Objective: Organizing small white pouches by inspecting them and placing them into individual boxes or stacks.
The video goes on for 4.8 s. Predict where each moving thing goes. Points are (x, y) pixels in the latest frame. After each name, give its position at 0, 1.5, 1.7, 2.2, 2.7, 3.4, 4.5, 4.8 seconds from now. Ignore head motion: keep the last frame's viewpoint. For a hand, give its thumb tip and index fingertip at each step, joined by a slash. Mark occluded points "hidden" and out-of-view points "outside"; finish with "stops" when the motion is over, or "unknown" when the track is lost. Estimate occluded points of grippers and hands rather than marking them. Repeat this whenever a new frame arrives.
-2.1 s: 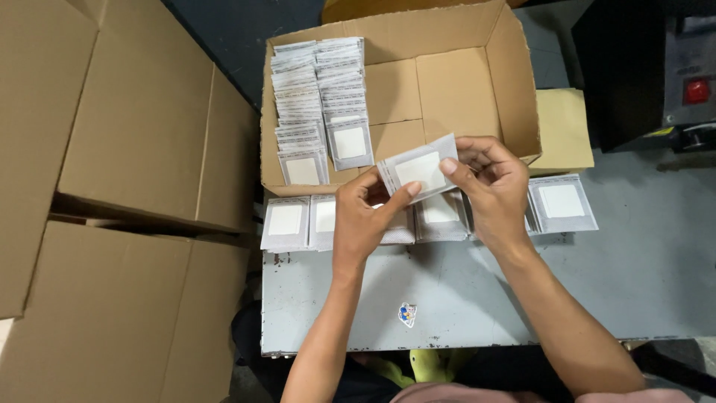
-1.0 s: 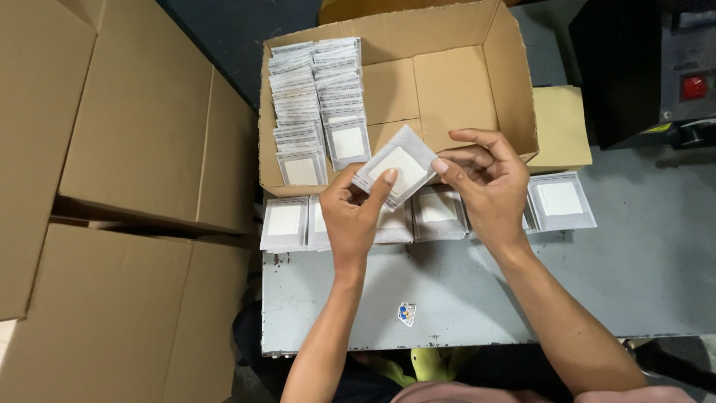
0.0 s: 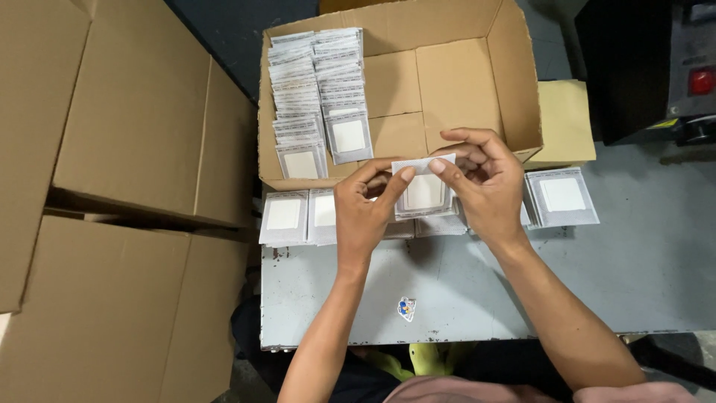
small white pouch: (424, 187) (423, 182) (424, 177) (410, 154) (414, 152) (410, 169) (378, 223) (375, 223)
left hand: (410, 171)/(408, 168) (376, 154)/(397, 150) (397, 168)/(384, 139) (418, 170)/(368, 125) (419, 171)/(373, 130) (384, 174)/(353, 150) (361, 274)/(358, 262) (363, 276)/(360, 262)
right hand: (439, 161)/(453, 132) (424, 192)/(442, 135) (425, 186)/(444, 164) (429, 168)/(448, 125) (441, 152)/(457, 119) (433, 173)/(445, 153) (388, 262)/(380, 229) (386, 249)/(377, 230)

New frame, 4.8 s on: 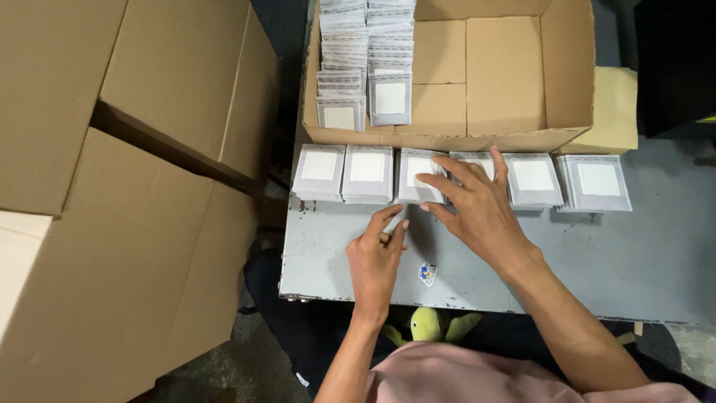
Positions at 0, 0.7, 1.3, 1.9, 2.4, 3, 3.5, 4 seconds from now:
small white pouch: (390, 98) (390, 98) (390, 98) (390, 98) (395, 102) (433, 105) (473, 171) (471, 178)
left hand: (403, 225)/(402, 212) (409, 228)/(407, 213) (408, 226)/(404, 214) (387, 107)/(388, 96) (373, 94)/(380, 77) (438, 86)/(431, 87) (487, 140)/(478, 151) (480, 137)/(476, 157)
right hand: (427, 203)/(423, 182) (428, 204)/(424, 183) (445, 199)/(443, 177) (431, 99)/(427, 103) (408, 99)/(417, 94) (466, 96)/(473, 87) (494, 139)/(496, 139) (512, 130)/(504, 132)

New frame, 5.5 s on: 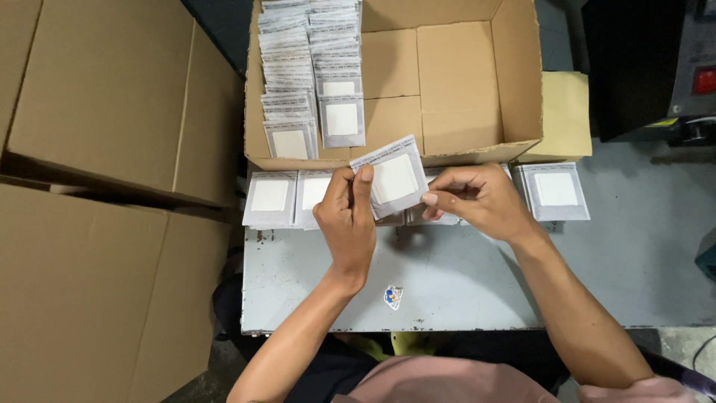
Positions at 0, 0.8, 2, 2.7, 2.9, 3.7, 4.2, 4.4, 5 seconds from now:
small white pouch: (392, 177) (444, 167) (427, 177) (429, 179) (428, 182) (426, 187) (434, 188) (436, 192) (442, 205)
left hand: (362, 170)/(370, 197) (426, 193)/(420, 214) (410, 178)/(399, 204) (414, 183)/(381, 147) (414, 185)/(378, 149) (425, 191)/(390, 142) (425, 190)/(394, 146) (424, 191)/(398, 150) (433, 196)/(417, 159)
right hand: (424, 199)/(424, 202) (454, 162)/(461, 172) (413, 212)/(420, 199) (447, 171)/(464, 125) (441, 187)/(461, 122) (439, 183)/(449, 131) (442, 181)/(457, 129) (440, 182)/(454, 131) (434, 186)/(446, 136)

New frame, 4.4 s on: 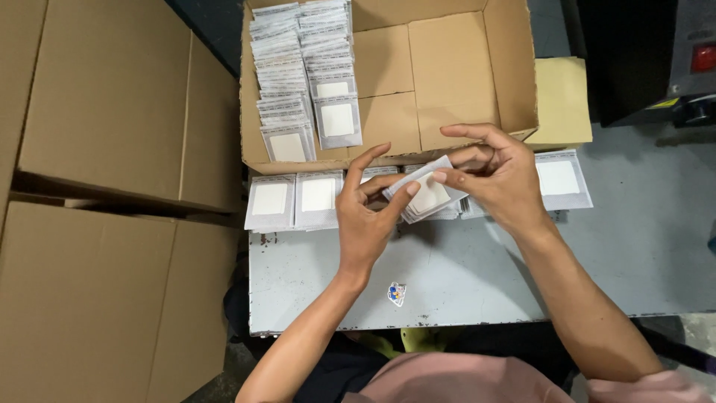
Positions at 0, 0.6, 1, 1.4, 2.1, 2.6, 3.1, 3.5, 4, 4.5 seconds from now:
small white pouch: (425, 190) (431, 202) (453, 189) (436, 210) (417, 191) (421, 194) (423, 185) (420, 185) (393, 172) (432, 167)
left hand: (416, 189)/(388, 149) (425, 194)/(407, 158) (423, 194)/(411, 160) (427, 194)/(409, 162) (408, 183)/(384, 155) (415, 190)/(385, 160) (408, 184)/(377, 151) (409, 184)/(380, 153) (379, 172)/(352, 159) (413, 189)/(383, 154)
right hand: (432, 179)/(444, 128) (426, 184)/(436, 133) (451, 159)/(469, 115) (425, 189)/(431, 142) (437, 172)/(447, 129) (431, 179)/(430, 174) (439, 164)/(443, 173) (428, 175)/(435, 182) (421, 202)/(425, 202) (440, 175)/(452, 159)

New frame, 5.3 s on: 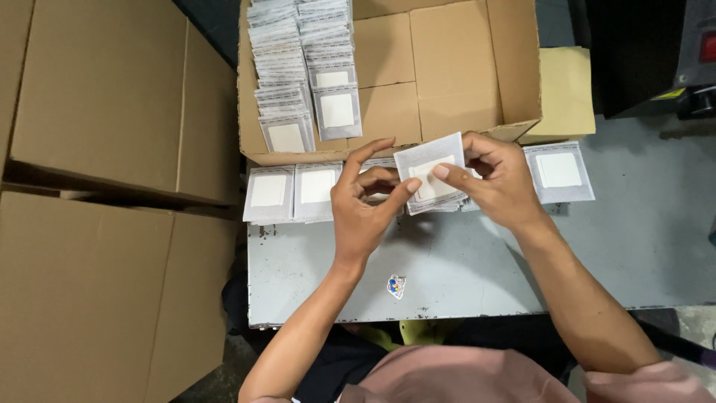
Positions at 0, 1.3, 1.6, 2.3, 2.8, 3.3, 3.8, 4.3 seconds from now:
small white pouch: (433, 171) (421, 151) (403, 175) (377, 184) stops
left hand: (418, 184)/(390, 143) (369, 161)/(332, 126) (325, 191)/(306, 173) (344, 243)/(338, 227) (347, 245)/(342, 232) (349, 247)/(342, 234) (350, 248)/(345, 236) (344, 247)/(339, 236)
right hand: (433, 171)/(440, 165) (446, 166)/(452, 130) (420, 188)/(419, 175) (393, 219)/(383, 194) (385, 219)/(377, 206) (372, 218)/(368, 204) (371, 219)/(368, 207) (369, 219)/(376, 198)

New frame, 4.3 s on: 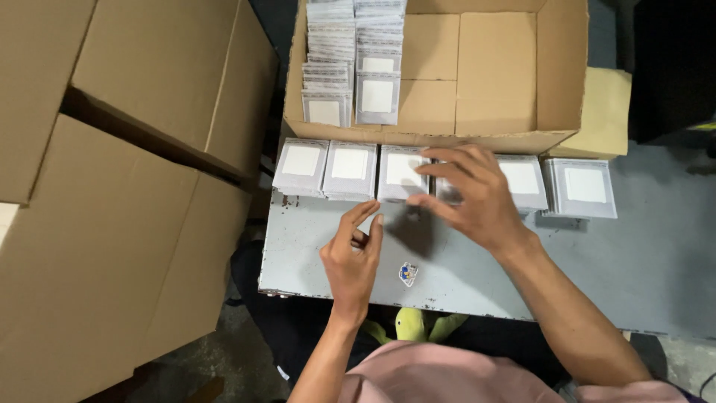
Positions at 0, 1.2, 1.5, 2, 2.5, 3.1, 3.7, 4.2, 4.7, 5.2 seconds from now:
small white pouch: (377, 97) (377, 97) (375, 101) (373, 105) (384, 81) (484, 135) (495, 151) (482, 166) (456, 152) (450, 149)
left hand: (376, 218)/(375, 206) (365, 141)/(363, 120) (359, 141)/(358, 122) (363, 139)/(359, 118) (362, 130)/(357, 106) (472, 149)/(463, 134) (486, 137)/(470, 141) (491, 142)/(483, 143) (448, 125)/(448, 129) (434, 126)/(432, 127)
right hand: (408, 192)/(418, 172) (407, 110)/(412, 114) (390, 94)/(400, 95) (383, 103)/(398, 104) (399, 92)/(404, 87) (490, 119)/(494, 117) (502, 146)/(510, 138) (492, 149)/(494, 146) (483, 158)/(486, 154) (492, 155)/(486, 169)

